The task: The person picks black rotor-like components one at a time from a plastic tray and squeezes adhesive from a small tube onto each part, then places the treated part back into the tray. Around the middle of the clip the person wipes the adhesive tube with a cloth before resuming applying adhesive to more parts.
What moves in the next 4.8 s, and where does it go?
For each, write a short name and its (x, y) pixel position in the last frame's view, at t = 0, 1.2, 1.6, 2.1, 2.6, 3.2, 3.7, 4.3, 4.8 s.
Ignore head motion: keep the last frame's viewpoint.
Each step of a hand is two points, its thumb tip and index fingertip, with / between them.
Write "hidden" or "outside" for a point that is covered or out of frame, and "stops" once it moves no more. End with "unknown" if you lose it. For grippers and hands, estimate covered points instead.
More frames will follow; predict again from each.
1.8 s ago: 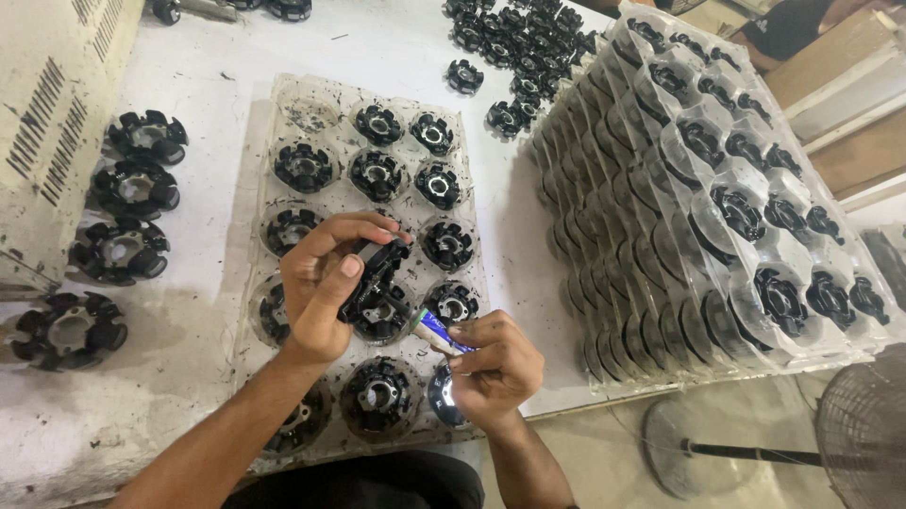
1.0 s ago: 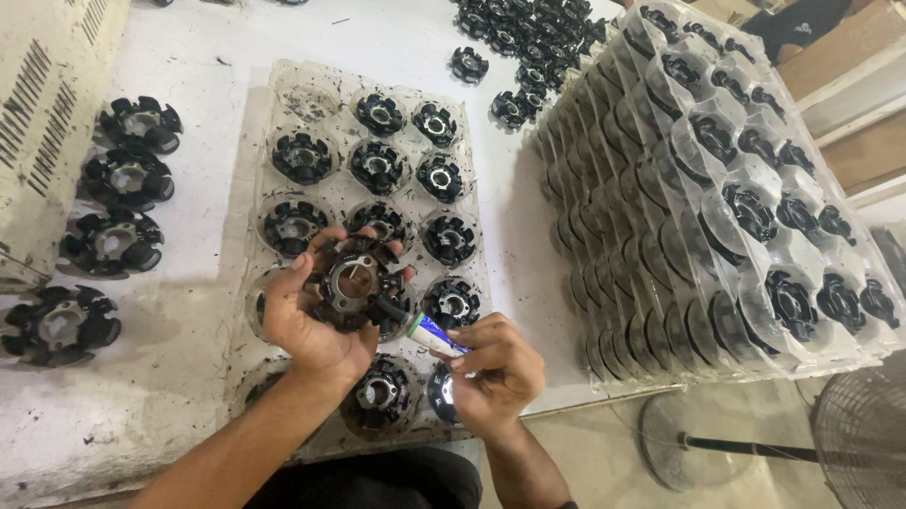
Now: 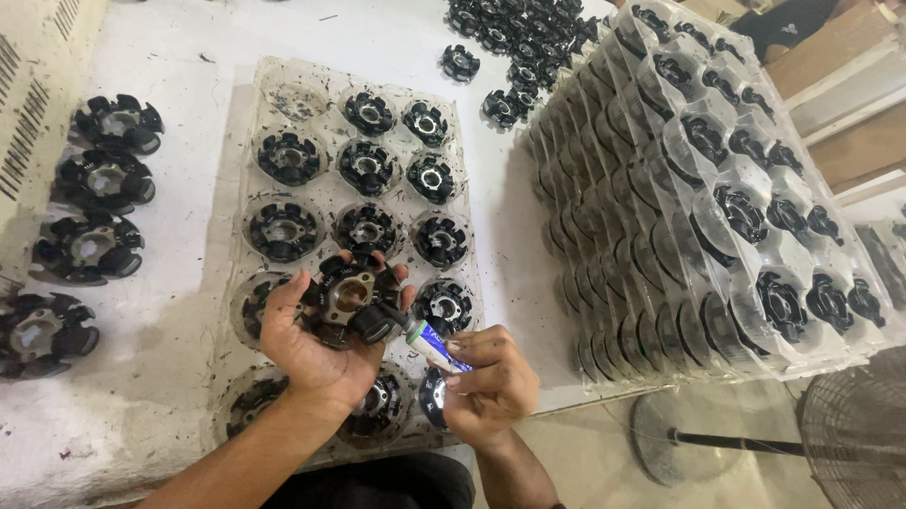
blue and white adhesive tube: (435, 348) (526, 365) (519, 360) (534, 367) (459, 393) (439, 419) (438, 414) (443, 418) (451, 407)
black rotor with metal center: (351, 297) (307, 91) (296, 97) stops
black rotor with metal center: (369, 113) (369, 113) (380, 117) (392, 146) (323, 292) (377, 334) (374, 335) (372, 339) (362, 341)
left hand: (296, 271)/(345, 257) (281, 50)/(285, 44) (368, 127)/(357, 114) (367, 128)/(369, 146) (277, 304)/(302, 252) (340, 358)/(388, 322) (350, 347)/(395, 321) (347, 347)/(391, 320) (308, 321)/(357, 295)
right hand: (452, 368)/(458, 376) (524, 382)/(542, 386) (514, 373)/(532, 379) (527, 380)/(547, 389) (449, 402)/(478, 425) (447, 428)/(460, 448) (454, 435)/(459, 442) (456, 438)/(464, 447) (453, 420)/(472, 441)

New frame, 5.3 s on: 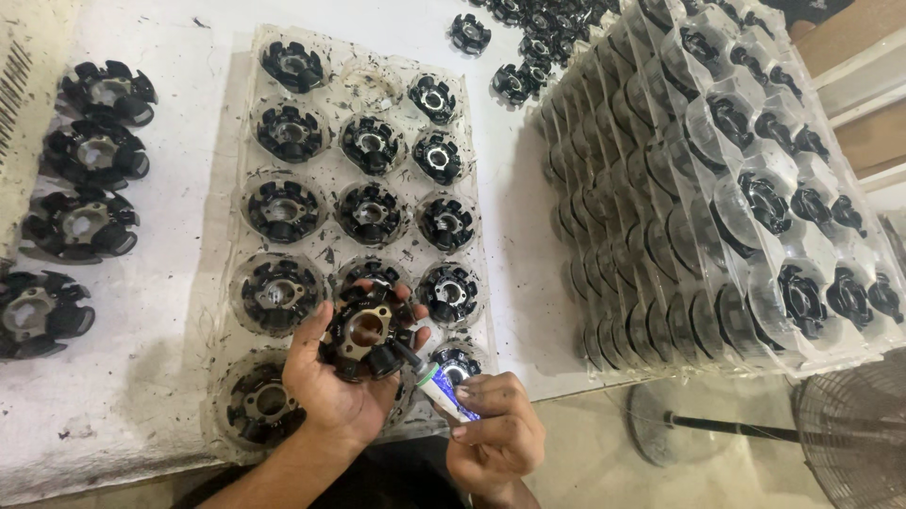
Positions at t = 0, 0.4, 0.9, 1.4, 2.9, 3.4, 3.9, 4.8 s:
blue and white adhesive tube: (444, 393) (441, 393) (528, 349) (513, 355) (508, 362) (445, 424) stops
black rotor with metal center: (367, 331) (365, 329) (334, 245) (359, 62) (373, 85) stops
black rotor with metal center: (432, 98) (432, 98) (432, 98) (432, 98) (397, 260) (383, 366) (383, 378) (379, 362)
left hand: (319, 302)/(368, 287) (320, 302)/(369, 287) (298, 200)/(344, 208) (361, 16)/(358, 22) (373, 289)/(368, 214) (342, 349)/(384, 319) (371, 377)/(406, 345) (354, 349)/(398, 328)
right hand: (459, 412)/(468, 425) (450, 406)/(461, 423) (522, 363)/(544, 374) (510, 366)/(524, 373) (499, 374)/(522, 388) (454, 428)/(471, 450) (464, 439)/(475, 454) (458, 436)/(470, 449)

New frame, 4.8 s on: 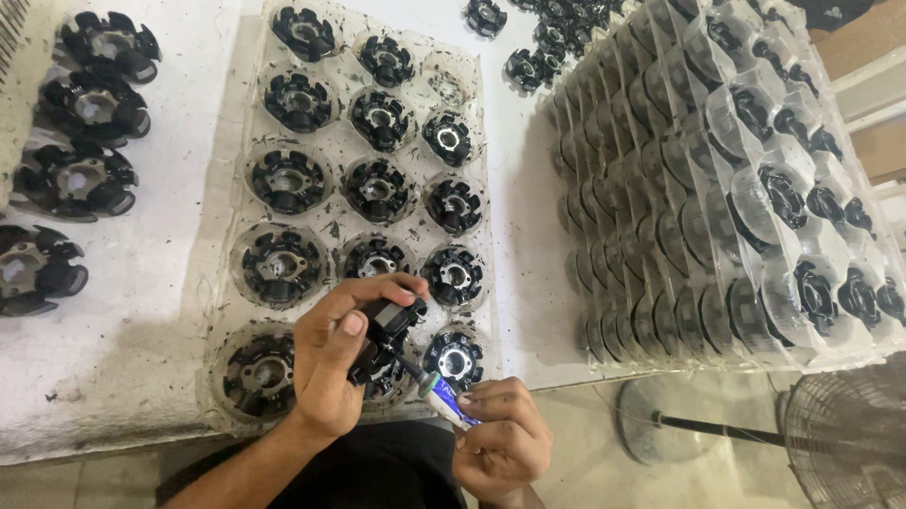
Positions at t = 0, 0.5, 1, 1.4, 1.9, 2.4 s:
blue and white adhesive tube: (447, 402) (453, 380) (456, 389) (456, 389) (524, 365) (511, 348)
black rotor with metal center: (385, 331) (364, 325) (372, 332) (377, 328) (373, 290) (415, 115)
left hand: (358, 318)/(404, 302) (318, 305)/(356, 272) (329, 301)/(373, 283) (332, 298)/(378, 284) (342, 253)/(382, 251) (407, 68)/(408, 75)
right hand: (456, 418)/(470, 431) (460, 388)/(480, 411) (451, 391)/(481, 427) (448, 395)/(483, 426) (516, 373)/(545, 391) (506, 361)/(521, 368)

